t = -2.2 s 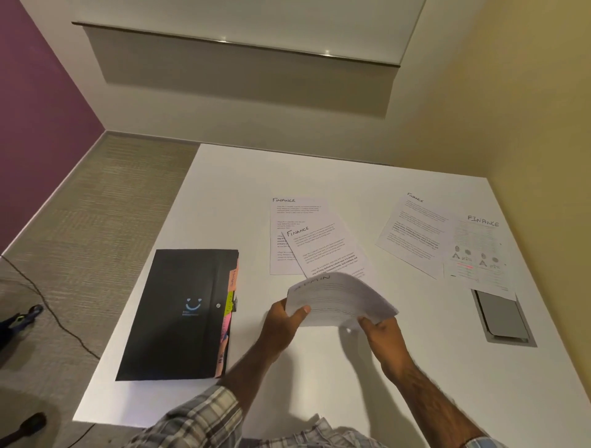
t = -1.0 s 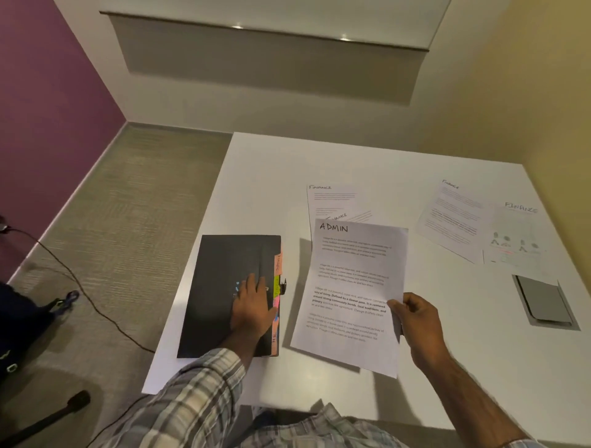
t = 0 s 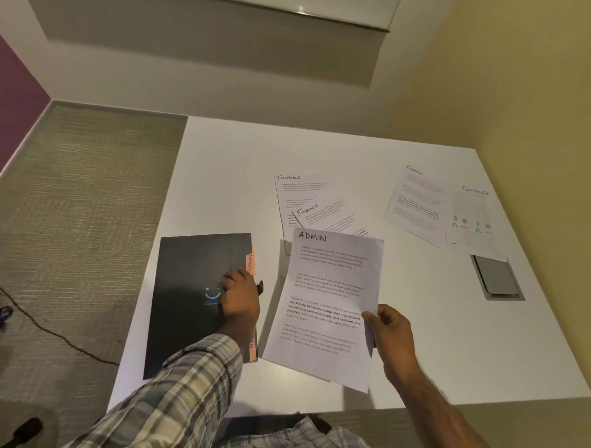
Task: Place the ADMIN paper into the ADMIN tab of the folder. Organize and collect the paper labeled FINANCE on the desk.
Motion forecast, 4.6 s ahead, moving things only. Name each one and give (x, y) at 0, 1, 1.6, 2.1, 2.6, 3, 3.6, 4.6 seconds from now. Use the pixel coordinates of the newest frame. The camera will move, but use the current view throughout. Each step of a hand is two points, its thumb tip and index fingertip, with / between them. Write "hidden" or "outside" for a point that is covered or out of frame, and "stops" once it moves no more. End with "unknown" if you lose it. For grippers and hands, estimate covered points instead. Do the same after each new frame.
black expanding folder with smiley: (203, 300) (200, 303) (209, 304) (216, 305) (223, 287) stops
ADMIN text paper: (327, 303) (247, 293) (242, 328) hidden hidden hidden hidden hidden
FINANCE text paper: (332, 218) (332, 218) (332, 218) (332, 218) (332, 218) (428, 225) (486, 207) (503, 171)
FINANCE text paper: (299, 200) (299, 200) (299, 200) (299, 200) (299, 200) (299, 200) (299, 200) (316, 210)
left hand: (246, 293)/(235, 270) (235, 285)/(229, 270) (240, 288)/(234, 272) (273, 298)/(260, 294) (348, 287)/(324, 264) (363, 265)/(324, 252) (372, 254)/(371, 246) (303, 231)/(297, 228)
right hand: (368, 315)/(365, 319) (277, 285)/(277, 292) (241, 291)/(242, 299) (355, 324)/(354, 331) (413, 331)/(413, 339) (469, 328)/(467, 333) (425, 252)/(424, 255) (429, 242)/(425, 238)

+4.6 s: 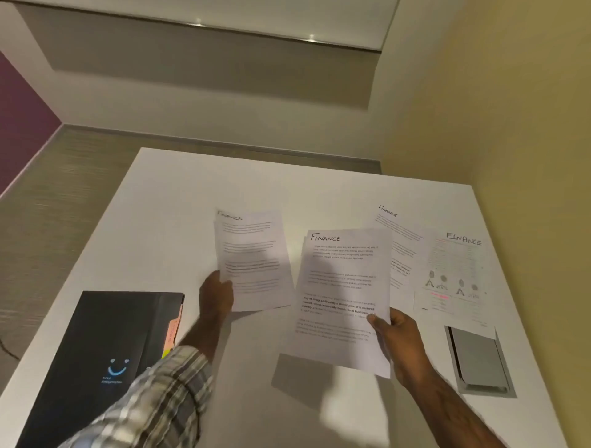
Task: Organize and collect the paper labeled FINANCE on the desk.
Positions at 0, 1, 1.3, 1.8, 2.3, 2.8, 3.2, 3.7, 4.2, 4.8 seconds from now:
FINANCE text paper: (342, 296) (357, 288) (366, 309) (335, 305) (327, 316) (327, 323) (348, 321) (352, 320) (331, 319) (342, 340)
FINANCE text paper: (404, 249) (404, 249) (404, 249) (391, 255) (378, 297) (375, 297) (391, 292) (385, 294) hidden hidden
FINANCE paper with charts: (455, 279) (455, 279) (455, 279) (455, 279) (455, 279) (455, 279) (455, 279) (455, 279) (441, 288) (396, 319)
left hand: (228, 287)/(225, 280) (335, 311)/(337, 299) (350, 325)/(348, 314) (326, 305)/(326, 302) (326, 312)/(313, 317) (318, 321)/(321, 317) (334, 318)/(333, 311) (336, 320)/(335, 307) (320, 314)/(317, 297) (332, 334)/(330, 323)
right hand: (370, 317)/(367, 310) (396, 323)/(392, 303) (394, 325)/(396, 308) (398, 313)/(406, 293) (413, 354)/(417, 358) (424, 340)/(422, 335) (434, 335)/(429, 323) (409, 330)/(394, 336) (404, 332)/(409, 326) (420, 349)/(454, 341)

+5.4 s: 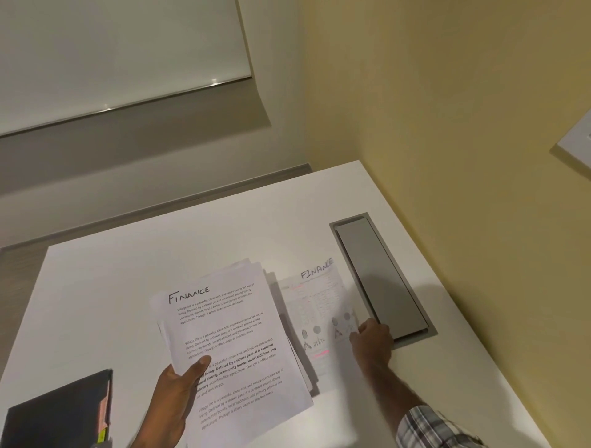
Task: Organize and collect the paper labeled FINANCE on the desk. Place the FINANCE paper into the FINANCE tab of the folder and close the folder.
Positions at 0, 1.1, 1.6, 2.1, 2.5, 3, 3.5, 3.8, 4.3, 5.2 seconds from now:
FINANCE text paper: (235, 353) (235, 354) (250, 307) (277, 326) (265, 340) (256, 329) (261, 331) (249, 344) (158, 422) (135, 447)
FINANCE paper with charts: (323, 319) (280, 304) (246, 240) hidden hidden hidden hidden hidden hidden hidden
left hand: (210, 360)/(208, 346) (203, 358)/(205, 339) (223, 330)/(219, 320) (243, 342)/(239, 328) (239, 340)/(235, 332) (232, 337)/(229, 325) (232, 345)/(231, 335) (219, 365)/(220, 358) (110, 430)/(122, 423) outside/(72, 423)
right hand: (353, 337)/(359, 335) (307, 347)/(299, 341) (284, 311)/(279, 300) (308, 327)/(302, 317) (294, 325)/(286, 322) (285, 326)/(276, 312) (294, 328)/(286, 319) (288, 339)/(278, 339) (213, 393)/(208, 399) (175, 437)/(167, 441)

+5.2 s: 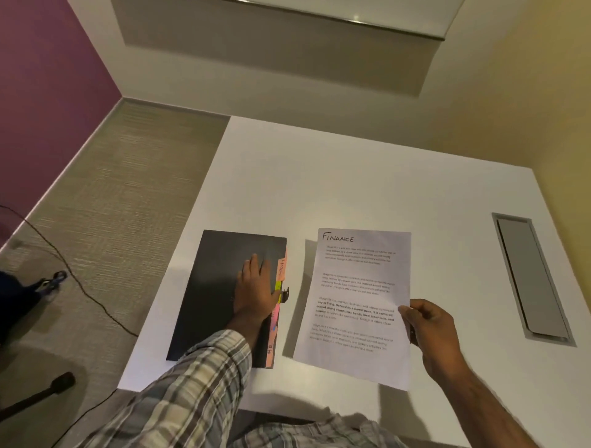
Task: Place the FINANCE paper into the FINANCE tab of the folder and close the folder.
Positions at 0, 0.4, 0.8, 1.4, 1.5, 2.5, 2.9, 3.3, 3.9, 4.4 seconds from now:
black expanding folder with smiley: (231, 296) (231, 296) (231, 294) (232, 295) (232, 295) (235, 292) (239, 290) (245, 290) (260, 288) (266, 284)
FINANCE text paper: (356, 303) (352, 313) (355, 319) (347, 322) (344, 320) (346, 288) (308, 281) (289, 290) (285, 265) (289, 261)
left hand: (279, 293)/(264, 264) (279, 280)/(268, 266) (274, 279)/(267, 271) (271, 284)/(276, 272) (272, 281)/(277, 269) (264, 262)/(271, 233) (265, 257)/(262, 228) (273, 252)/(266, 234) (285, 245)/(276, 228) (290, 244)/(284, 229)
right hand: (403, 311)/(397, 311) (396, 325)/(389, 323) (401, 332)/(394, 331) (392, 335)/(387, 336) (389, 334)/(383, 335) (387, 301)/(381, 302) (350, 286)/(343, 287) (316, 283)/(314, 289) (293, 277)/(287, 277) (298, 280)/(291, 280)

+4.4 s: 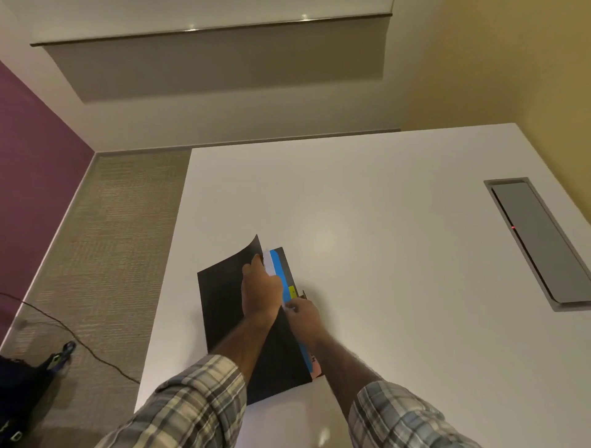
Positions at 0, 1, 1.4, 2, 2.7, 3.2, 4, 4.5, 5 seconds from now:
black expanding folder with smiley: (256, 321) (264, 321) (260, 319) (261, 318) (261, 318) (278, 316) (409, 264) (421, 258) (422, 258)
left hand: (271, 273)/(261, 258) (271, 311)/(247, 284) (266, 323)/(244, 300) (267, 325)/(245, 302) (252, 333)/(227, 313) (238, 332)/(230, 321) (359, 270)/(354, 256) (382, 261)/(377, 257) (411, 285)/(392, 263)
right hand: (289, 309)/(283, 310) (307, 319)/(318, 296) (292, 334)/(294, 297) (289, 340)/(292, 303) (294, 327)/(298, 307) (321, 320)/(321, 313) (456, 276)/(458, 271) (461, 276)/(464, 272) (446, 291)/(457, 262)

